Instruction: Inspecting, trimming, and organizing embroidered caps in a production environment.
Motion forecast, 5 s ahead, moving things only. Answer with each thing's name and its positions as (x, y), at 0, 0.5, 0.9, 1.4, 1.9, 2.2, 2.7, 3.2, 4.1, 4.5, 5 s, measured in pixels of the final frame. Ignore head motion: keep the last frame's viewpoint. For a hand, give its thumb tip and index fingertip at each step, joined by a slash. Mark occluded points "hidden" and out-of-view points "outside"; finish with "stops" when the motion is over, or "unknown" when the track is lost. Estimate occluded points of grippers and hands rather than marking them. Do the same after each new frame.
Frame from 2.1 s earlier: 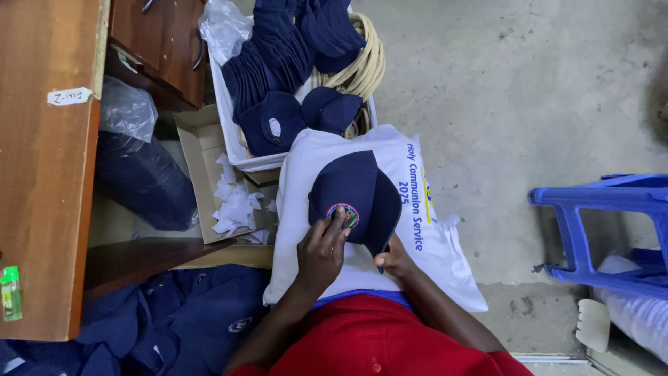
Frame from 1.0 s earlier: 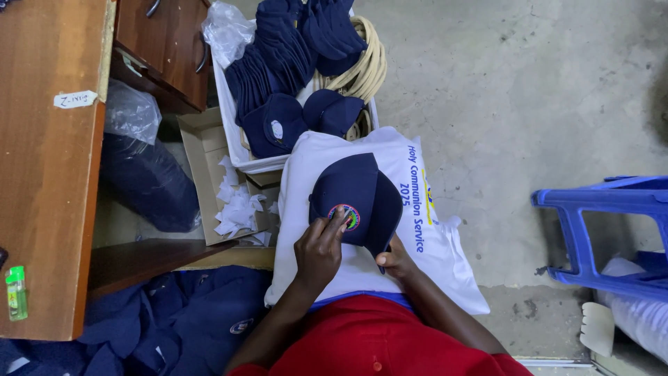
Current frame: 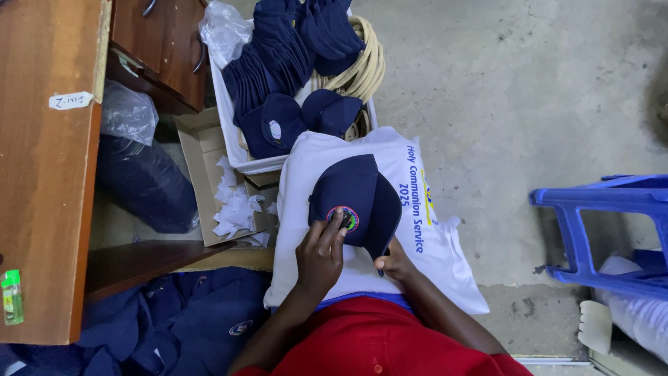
purple thread snips: (339, 225) (340, 223) (338, 226) (337, 226) (344, 221) (319, 225) (327, 215) (331, 219) (334, 210) stops
left hand: (343, 231)/(342, 210) (346, 229)/(343, 209) (342, 227)/(344, 211) (342, 227)/(343, 210) (352, 230)/(353, 211) (332, 218)/(328, 197) (337, 221)/(345, 206) (336, 225)/(347, 217) (348, 223)/(353, 210) stops
right hand: (370, 262)/(368, 207) (371, 263)/(367, 210) (371, 261)/(367, 209) (372, 263)/(366, 210) (393, 227)/(377, 198) (407, 217)/(393, 199) (407, 212)/(391, 207) (408, 208)/(395, 194) (387, 206)/(367, 189) (392, 205)/(375, 186) (401, 206)/(389, 191)

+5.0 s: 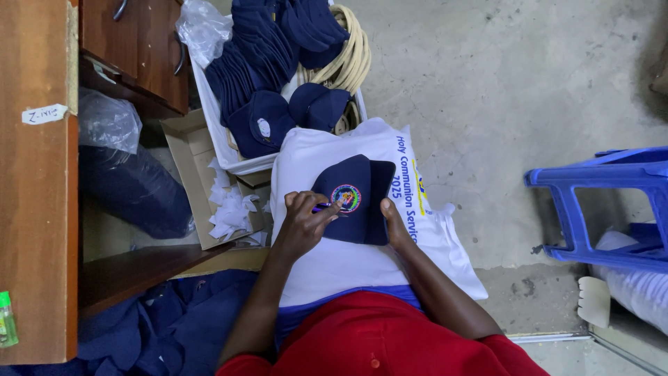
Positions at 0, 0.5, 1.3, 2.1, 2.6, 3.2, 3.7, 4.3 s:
purple thread snips: (324, 206) (323, 205) (324, 203) (322, 206) (324, 212) (320, 214) (320, 215) (319, 265)
left hand: (337, 217)/(341, 207) (335, 217)/(339, 206) (335, 217)/(337, 212) (335, 215)/(338, 211) (335, 217)/(337, 210) (334, 221)/(338, 210) (336, 221)/(337, 209) (341, 276)/(355, 273)
right hand: (391, 197)/(378, 183) (393, 196)/(376, 190) (391, 196)/(375, 189) (383, 194)/(368, 185) (391, 199)/(378, 191) (388, 199)/(375, 192) (390, 193)/(381, 191) (371, 230)/(361, 193)

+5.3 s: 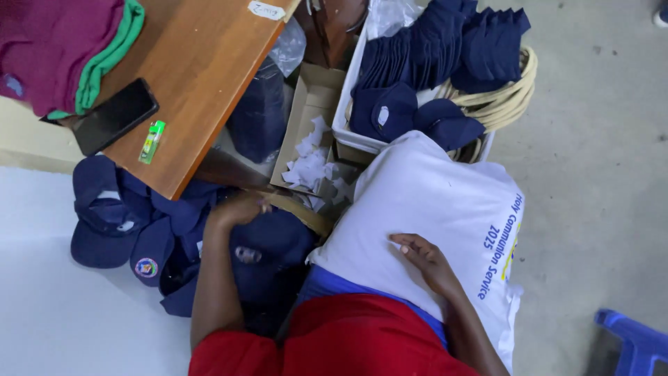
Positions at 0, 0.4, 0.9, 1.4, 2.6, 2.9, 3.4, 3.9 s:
navy cap with round embroidered logo: (269, 253) (270, 227) stops
navy cap with round embroidered logo: (383, 112) (383, 112) (383, 112) (393, 106) (459, 212) (454, 210) stops
purple thread snips: (317, 198) (299, 185) hidden hidden (422, 207) (432, 216) stops
left hand: (269, 206)/(270, 211) (292, 191)/(296, 186) (389, 92)/(380, 79) (375, 96)/(378, 95) (423, 214)/(430, 186) (433, 227)/(442, 204) stops
right hand: (403, 248)/(393, 236) (404, 240)/(395, 234) (421, 229)/(409, 231) (419, 220)/(412, 224) (475, 257)/(466, 218) (456, 262)/(463, 219) (459, 268)/(471, 218) (451, 263)/(471, 219)

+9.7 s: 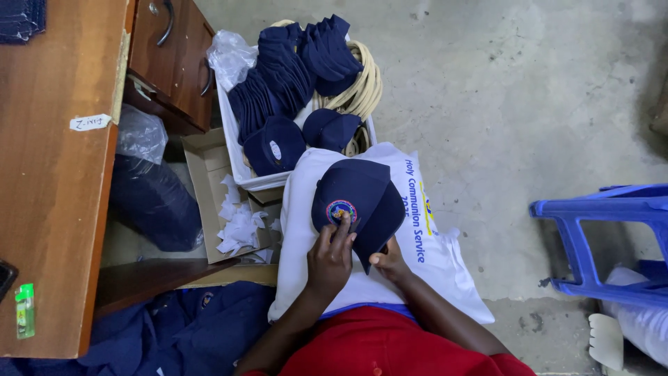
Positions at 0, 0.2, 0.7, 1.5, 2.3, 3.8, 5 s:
purple thread snips: (343, 229) (345, 229) (342, 230) (340, 231) (337, 231) (332, 243) (338, 245)
right hand: (367, 258)/(371, 212) (366, 261)/(372, 215) (369, 259)/(372, 212) (365, 262)/(368, 213) (370, 257)/(372, 209) (412, 224)/(395, 211) (419, 227)/(399, 212)

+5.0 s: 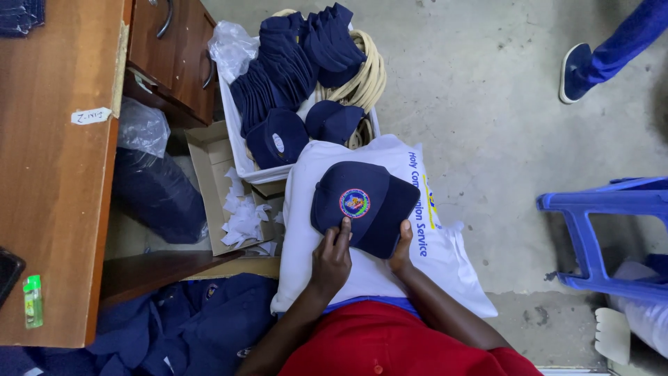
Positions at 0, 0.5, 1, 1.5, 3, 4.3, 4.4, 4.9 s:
navy cap with round embroidered logo: (362, 207) (364, 207) (364, 207) (364, 205) (359, 212) (367, 199) (366, 196) (366, 191)
purple thread snips: (339, 238) (341, 238) (344, 228) (342, 228) (293, 231) (355, 284) stops
left hand: (350, 233)/(350, 220) (350, 234)/(351, 221) (351, 233)/(350, 216) (349, 231)/(351, 215) (308, 216)/(315, 205) (154, 235)/(119, 234) (88, 247)/(36, 276) (47, 265)/(51, 279)
right hand: (421, 222)/(402, 206) (420, 229)/(403, 208) (389, 250)/(385, 206) (384, 247)/(381, 200) (393, 243)/(382, 203) (397, 227)/(390, 194) (396, 225)/(389, 192) (385, 239)/(383, 202)

